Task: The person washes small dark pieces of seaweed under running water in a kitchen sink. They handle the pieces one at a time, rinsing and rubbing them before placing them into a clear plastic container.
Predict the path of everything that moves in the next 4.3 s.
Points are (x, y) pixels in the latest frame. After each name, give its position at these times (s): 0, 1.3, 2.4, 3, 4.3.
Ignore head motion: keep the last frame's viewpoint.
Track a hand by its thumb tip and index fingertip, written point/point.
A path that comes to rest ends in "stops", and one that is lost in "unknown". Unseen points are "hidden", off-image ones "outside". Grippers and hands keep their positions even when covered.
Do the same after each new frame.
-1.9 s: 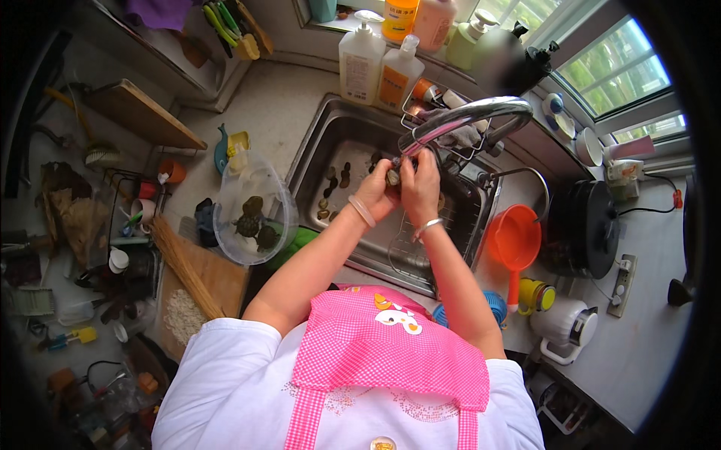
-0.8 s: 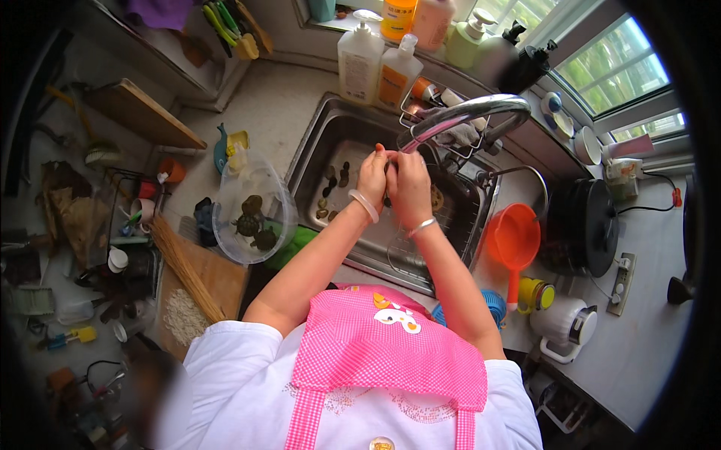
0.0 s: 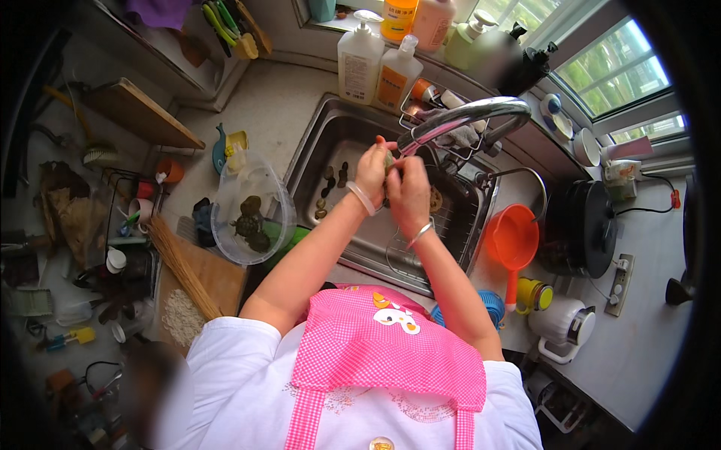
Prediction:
gray steel wool scrubber: (394, 165) (410, 169) (395, 174) (386, 174) (397, 174)
pale gray-green piece: (390, 159) (393, 180) (384, 182) hidden (387, 182)
left hand: (380, 141)/(394, 145) (392, 167)/(397, 160) (385, 158)/(384, 164) (380, 145)/(384, 153) (389, 168)/(395, 164)
right hand: (393, 172)/(397, 167) (410, 159)/(412, 156) (400, 177)/(404, 173) (392, 170)/(393, 166) (405, 171)/(408, 165)

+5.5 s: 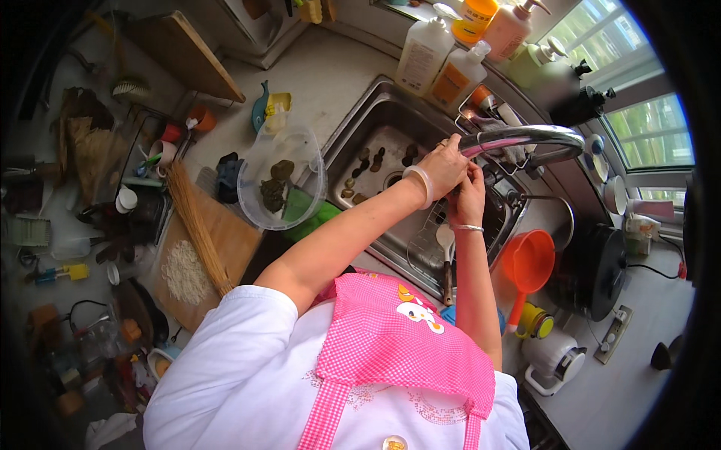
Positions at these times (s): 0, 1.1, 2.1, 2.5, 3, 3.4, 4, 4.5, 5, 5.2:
gray steel wool scrubber: (453, 198) (433, 206) (440, 227) (438, 161) (424, 178) (430, 167) (446, 157) (445, 157) (447, 163) (443, 152)
olive-brown rectangular piece: (359, 199) (359, 199) (407, 178) (426, 170) (426, 154) (428, 150) (428, 151) (431, 164) (427, 153) (424, 159)
left hand: (463, 167)/(468, 152) (309, 181)/(300, 184) (399, 185)/(401, 189) (420, 157)/(431, 163) (427, 141)/(431, 139) (430, 142)/(430, 140) (425, 145)/(426, 138) (435, 165)/(434, 155) (422, 144)/(426, 138) (423, 145)/(427, 139)
right hand: (460, 167)/(461, 161) (445, 194)/(444, 190) (449, 222)/(449, 212) (440, 162)/(445, 164) (439, 163)/(443, 164) (435, 169)/(440, 167) (449, 160)/(453, 158) (448, 156)/(451, 151) (456, 152)/(456, 151) (444, 154)/(447, 150)

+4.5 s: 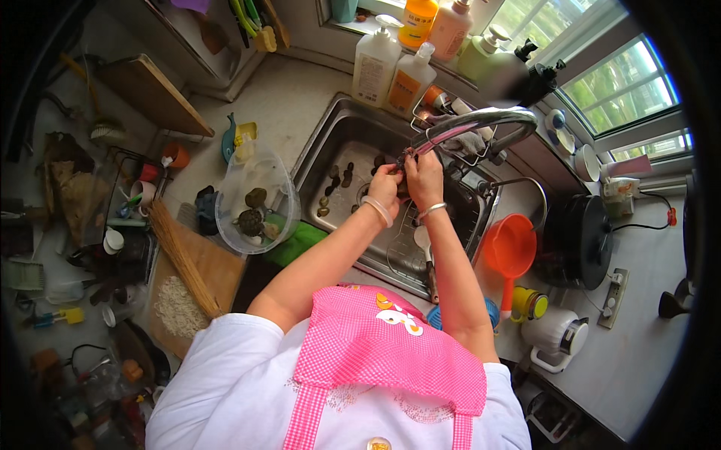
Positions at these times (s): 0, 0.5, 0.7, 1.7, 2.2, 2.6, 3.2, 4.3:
gray steel wool scrubber: (404, 161) (408, 166) (402, 157) (400, 176) (384, 167) (386, 172) (395, 168) (401, 163)
olive-brown rectangular piece: (395, 171) (389, 161) (388, 167) (385, 160) (384, 156) (378, 171) (383, 160) (389, 172)
left hand: (398, 171)/(396, 161) (382, 153)/(386, 146) (384, 154)/(387, 147) (380, 152)/(399, 161) (374, 142)/(385, 147) (379, 158)/(378, 156) (377, 146)/(374, 146) (386, 160)/(394, 159)
right hand: (407, 159)/(409, 155) (414, 154)/(415, 154) (403, 158)/(405, 153) (399, 163)/(402, 156) (391, 166)/(393, 160) (391, 176)/(395, 169) (402, 164)/(406, 159) (399, 167)/(402, 159)

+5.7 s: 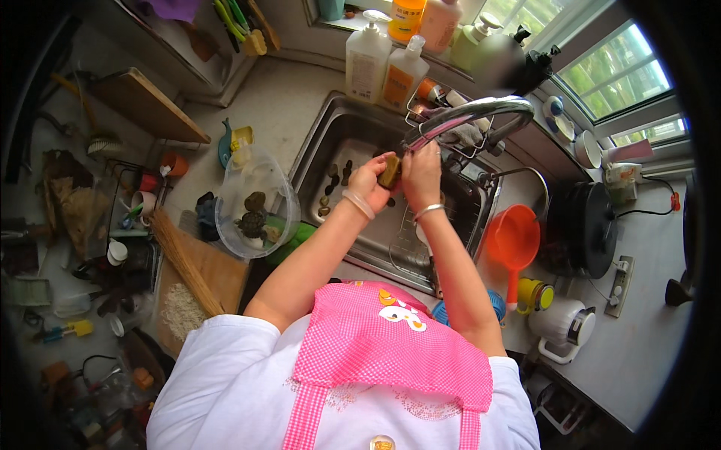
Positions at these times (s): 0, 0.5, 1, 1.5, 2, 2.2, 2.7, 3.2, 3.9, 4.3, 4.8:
gray steel wool scrubber: (403, 161) (384, 170) (385, 175) (390, 169) (394, 170) (415, 169) (424, 187) (418, 195) (390, 226) (389, 237) (399, 259)
olive-brown rectangular piece: (390, 172) (387, 157) (389, 156) (398, 150) (394, 153) (405, 175) (415, 159) (378, 195) (263, 172) (265, 183) (265, 183)
left hand: (384, 160)/(392, 152) (381, 155)/(393, 152) (384, 146)/(393, 152) (386, 144)/(399, 142) (381, 139)/(398, 147) (400, 154)/(412, 160) (427, 173)/(432, 158) (384, 202)/(384, 192) (267, 182)/(258, 172) (307, 173)/(303, 164) (396, 226)/(410, 220)
right hand: (404, 158)/(406, 152) (394, 168)/(398, 159) (384, 178)/(390, 171) (389, 170)/(393, 162) (395, 171)/(400, 162) (418, 146)/(422, 140) (435, 163)/(432, 160) (425, 181)/(424, 180) (393, 211)/(393, 210) (393, 222)/(394, 220) (407, 251)/(408, 246)

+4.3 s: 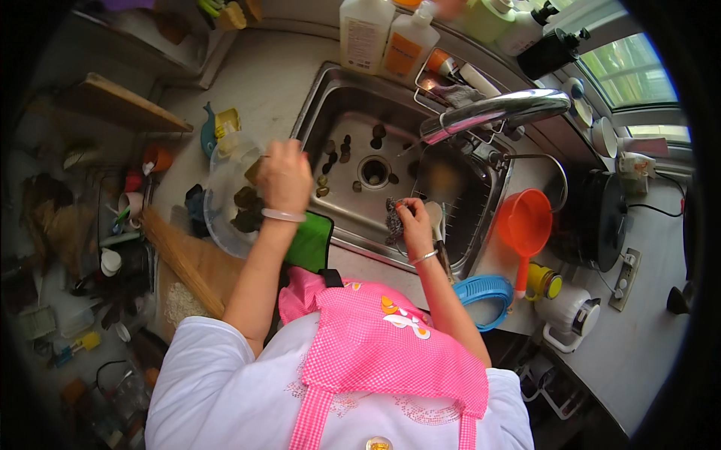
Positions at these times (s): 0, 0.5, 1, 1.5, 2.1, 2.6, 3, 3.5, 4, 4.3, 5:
gray steel wool scrubber: (394, 222) (406, 247) (409, 250) (408, 239) (385, 146) (387, 147) (398, 148) (395, 142) (403, 147) stops
dark green rounded piece: hidden hidden hidden hidden (378, 158) (386, 157) (392, 156) (384, 147) (389, 154) (389, 153) (398, 163)
left hand: (301, 159)/(295, 149) (399, 202)/(414, 196) (365, 150)/(373, 142) (344, 165)/(344, 160) (371, 134)/(386, 135) (378, 122)/(392, 128) (381, 130)/(387, 130) (379, 128)/(382, 125) (380, 133)/(388, 133) (376, 131)/(385, 133) (389, 140)/(402, 136)
right hand: (399, 206)/(399, 203) (414, 238)/(415, 233) (415, 241)/(415, 235) (415, 225)/(414, 220) (389, 147)/(394, 143) (387, 151)/(393, 146) (399, 143)/(405, 140) (405, 139)/(410, 136) (408, 143)/(413, 140) (416, 136)/(418, 135) (404, 139)/(408, 134)

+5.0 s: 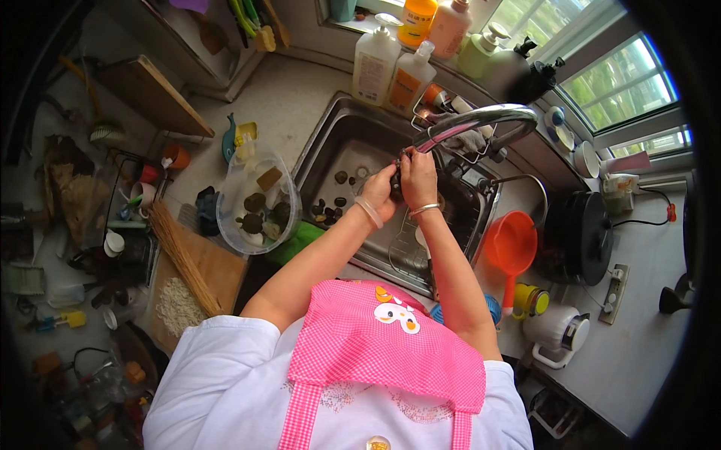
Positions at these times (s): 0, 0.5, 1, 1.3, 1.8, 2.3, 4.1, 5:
gray steel wool scrubber: (402, 164) (387, 173) (389, 159) (414, 165) (395, 168) (381, 167) (398, 164) (390, 173)
dark green rounded piece: (395, 183) (382, 169) (385, 183) (382, 174) (390, 159) (383, 157) (390, 181) (385, 165)
left hand: (389, 162)/(400, 160) (379, 151)/(395, 151) (376, 148)/(403, 154) (381, 151)/(391, 154) (385, 146)/(386, 153) (378, 151)/(382, 153) (383, 151)/(397, 156) (381, 150)/(386, 154)
right hand: (402, 160)/(406, 156) (392, 174)/(395, 169) (391, 158)/(395, 153) (417, 153)/(423, 149) (398, 166)/(402, 163) (383, 166)/(386, 165) (400, 162)/(406, 157) (391, 171)/(398, 169)

